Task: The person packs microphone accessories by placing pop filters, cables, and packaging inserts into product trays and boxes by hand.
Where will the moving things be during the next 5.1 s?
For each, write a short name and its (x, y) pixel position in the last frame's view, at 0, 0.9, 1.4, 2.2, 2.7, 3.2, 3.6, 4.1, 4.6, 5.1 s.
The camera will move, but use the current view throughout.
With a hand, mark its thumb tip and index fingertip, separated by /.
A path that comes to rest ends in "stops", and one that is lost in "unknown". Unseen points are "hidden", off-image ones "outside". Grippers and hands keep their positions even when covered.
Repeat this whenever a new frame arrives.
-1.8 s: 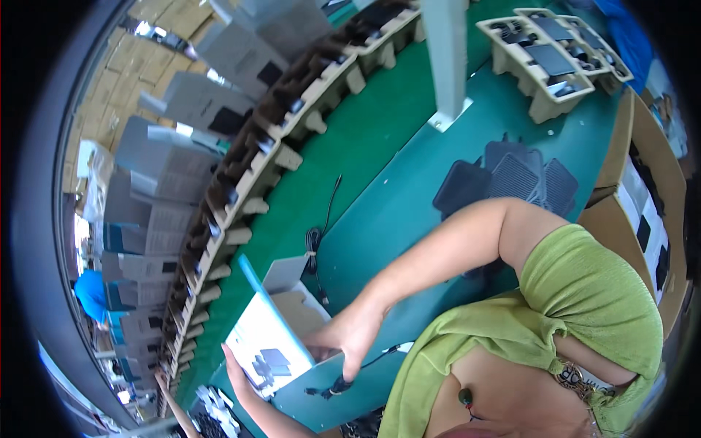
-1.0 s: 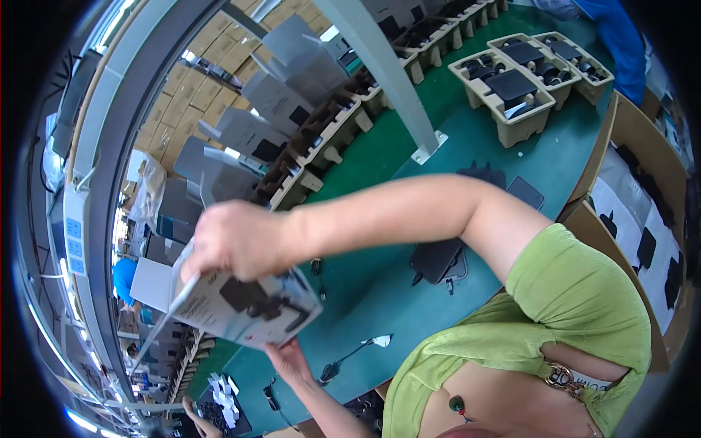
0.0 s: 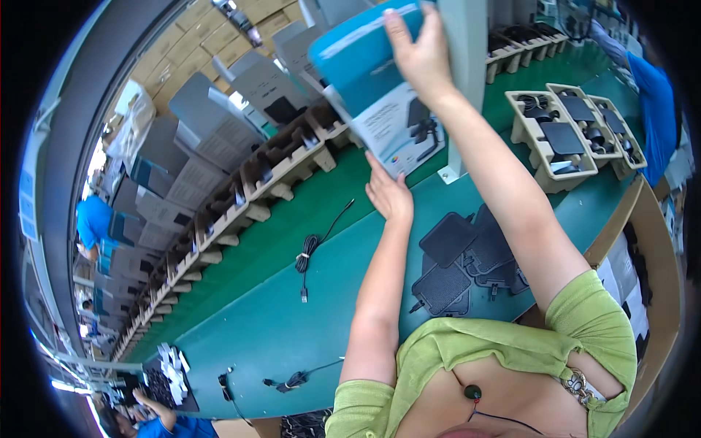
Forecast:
white and teal microphone box: (389, 109) (399, 104) (402, 105) (413, 88) (463, 75) (423, 75) stops
black mesh pop filter: (447, 238) (447, 238) (447, 238) (447, 238) (447, 238) (443, 249) (425, 266) (366, 58) (380, 74) (382, 74)
coiled black USB cable: (306, 253) (306, 253) (306, 253) (306, 253) (306, 253) (306, 253) (306, 253) (306, 253) (306, 253) (284, 271)
left hand: (403, 177)/(367, 155) (416, 157)/(378, 146) (423, 156)/(389, 140) (431, 130)/(382, 83) (441, 131)/(420, 96) (444, 283)/(424, 224) (387, 290)/(354, 249) (301, 285)/(285, 274) (292, 290)/(281, 277) (290, 288)/(281, 278)
right hand: (385, 20)/(409, 3) (333, 62)/(304, 54) (405, 41)/(395, 34) (406, 26)/(402, 24) (525, 130)/(522, 114) (466, 250)/(450, 220) (421, 258)/(409, 236) (369, 50)/(378, 39) (386, 65)/(393, 61) (382, 71)/(381, 57)

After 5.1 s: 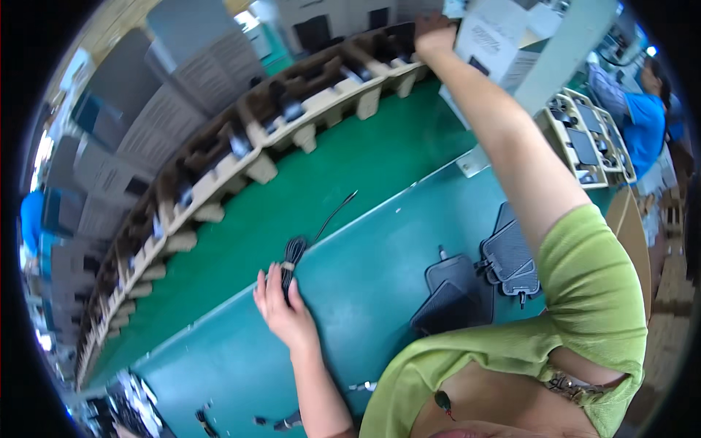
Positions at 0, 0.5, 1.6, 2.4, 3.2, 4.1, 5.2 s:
black mesh pop filter: (440, 310) (440, 310) (440, 310) (440, 310) (440, 310) (399, 324) (290, 193)
left hand: (291, 282)/(279, 268) (299, 281)/(299, 261) (351, 250)/(328, 230) (339, 262)/(326, 242) (333, 263)/(330, 250) (403, 360)/(377, 338) (357, 326)/(351, 301)
right hand: (418, 29)/(421, 15) (325, 244)/(318, 228) (392, 26)/(389, 23) (353, 42)/(363, 36) (376, 46)/(379, 43) (350, 137)/(318, 125) (298, 163)/(298, 145)

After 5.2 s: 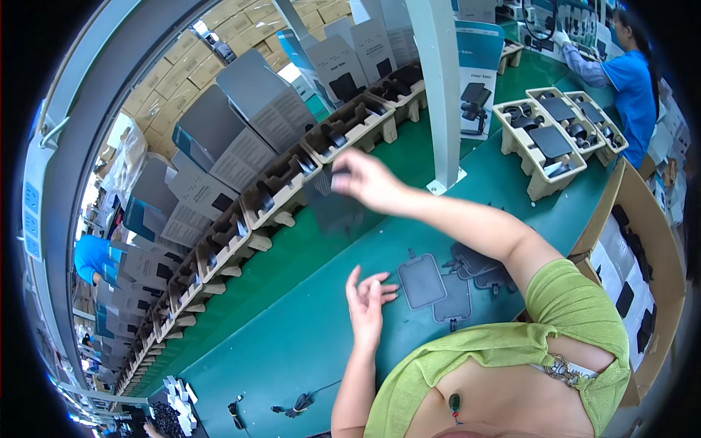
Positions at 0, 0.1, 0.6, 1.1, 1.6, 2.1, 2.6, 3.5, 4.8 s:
black mesh pop filter: (332, 203) (336, 131) (349, 104) (349, 117) hidden hidden hidden hidden (379, 96)
coiled black USB cable: (300, 404) (300, 404) (300, 404) (300, 404) (285, 409) (304, 341) (340, 289) (332, 182) hidden
left hand: (376, 285)/(374, 273) (386, 299)/(382, 281) (399, 380)/(393, 361) (355, 406)/(361, 398) (298, 417)/(279, 398) (309, 352)/(304, 350) (332, 295)/(341, 281) (350, 262)/(333, 250) (353, 266)/(342, 252)
right hand: (335, 183)/(334, 174) (345, 112)/(346, 107) (346, 84)/(348, 85) (352, 108)/(352, 101) (307, 245)/(286, 245) outside (337, 276)/(333, 264) (345, 197)/(347, 186) (342, 113)/(343, 109)

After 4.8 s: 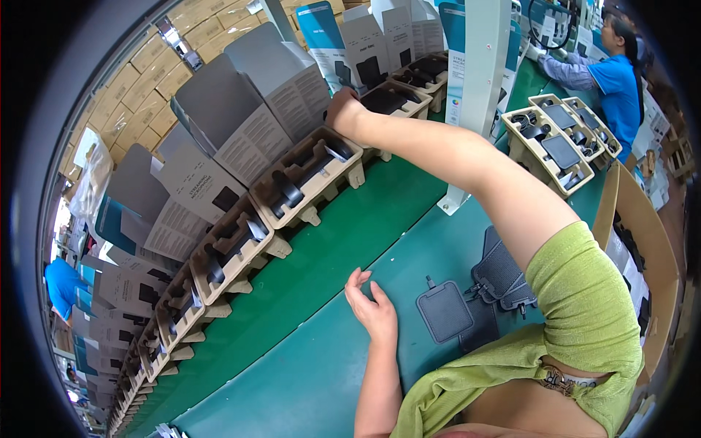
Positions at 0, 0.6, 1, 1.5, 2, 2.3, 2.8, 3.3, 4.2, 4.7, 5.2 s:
bunch of black cables: hidden hidden hidden hidden outside outside hidden hidden (497, 257) (490, 273) (490, 273)
coiled black USB cable: hidden hidden hidden hidden hidden hidden hidden hidden hidden (372, 243) (401, 204)
left hand: (372, 285)/(359, 271) (370, 282)/(355, 271) outside outside outside outside unknown
right hand: (346, 119)/(345, 115) (358, 112)/(359, 101) (366, 94)/(366, 89) (380, 102)/(373, 98) (372, 116)/(381, 114) (393, 107)/(386, 96) (411, 110)/(406, 101) (404, 142)/(391, 134) (366, 273)/(346, 251) (386, 263)/(375, 247) (403, 208)/(392, 194)

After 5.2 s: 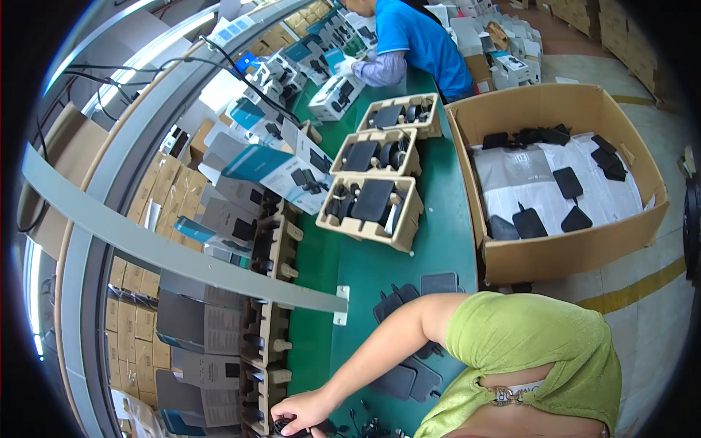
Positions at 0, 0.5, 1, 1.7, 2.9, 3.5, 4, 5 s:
coiled black USB cable: (290, 427) (330, 382) (311, 374) (309, 360) (350, 368) (319, 326) (312, 379) (256, 335)
black mesh pop filter: hidden hidden hidden hidden (373, 347) (342, 281) (304, 283) (257, 284)
left hand: (310, 431)/(279, 435) (357, 418)/(357, 418) (343, 436)/(328, 429) (311, 361)/(309, 347) (358, 357)/(343, 353) (336, 308)/(334, 309) (326, 371)/(327, 373) (274, 334)/(270, 334)
right hand: (289, 433)/(284, 423) (332, 397)/(324, 386) (308, 369)/(311, 367) (312, 354)/(301, 341) (353, 352)/(353, 342) (357, 266)/(351, 277) (241, 256)/(239, 239) (266, 348)/(257, 338)

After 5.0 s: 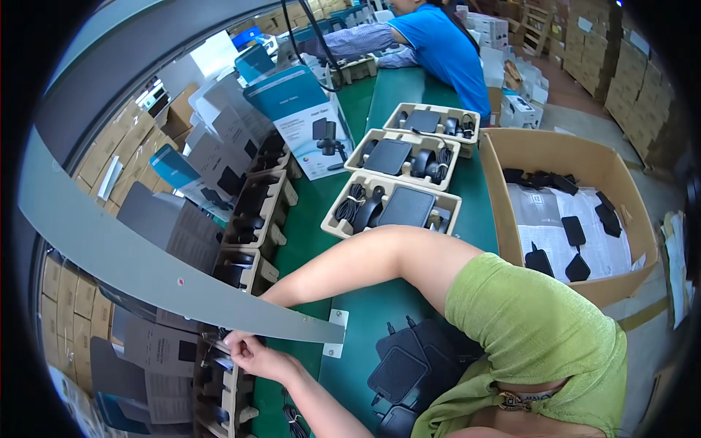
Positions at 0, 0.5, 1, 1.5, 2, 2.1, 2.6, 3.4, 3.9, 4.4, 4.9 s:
coiled black USB cable: (225, 337) (190, 309) (200, 315) (208, 319) (209, 322) (209, 320) (207, 339) (207, 339) (210, 320) (213, 309) (208, 313)
black mesh pop filter: (396, 374) (396, 374) (396, 374) (396, 374) (396, 374) (396, 374) (396, 374) (310, 419) (316, 426) (314, 429) (314, 433)
coiled black USB cable: (295, 420) (295, 420) (295, 420) (295, 420) (295, 420) (295, 420) (290, 398) outside outside outside outside
left hand: (243, 335)/(237, 334) (309, 381)/(285, 383) (316, 380)/(291, 378) (313, 386)/(295, 381) (312, 390)/(300, 384) (311, 392)/(299, 386) (295, 399)/(277, 395) outside/(322, 436) outside/(325, 437) outside outside
right hand: (234, 354)/(221, 337) (199, 306)/(196, 286) (211, 308)/(208, 301) (212, 318)/(211, 306) (222, 313)/(223, 306) (221, 308)/(221, 301) (231, 298)/(226, 288) (332, 377)/(319, 379) (205, 314)/(193, 291) (220, 300)/(216, 296) (217, 299)/(206, 301)

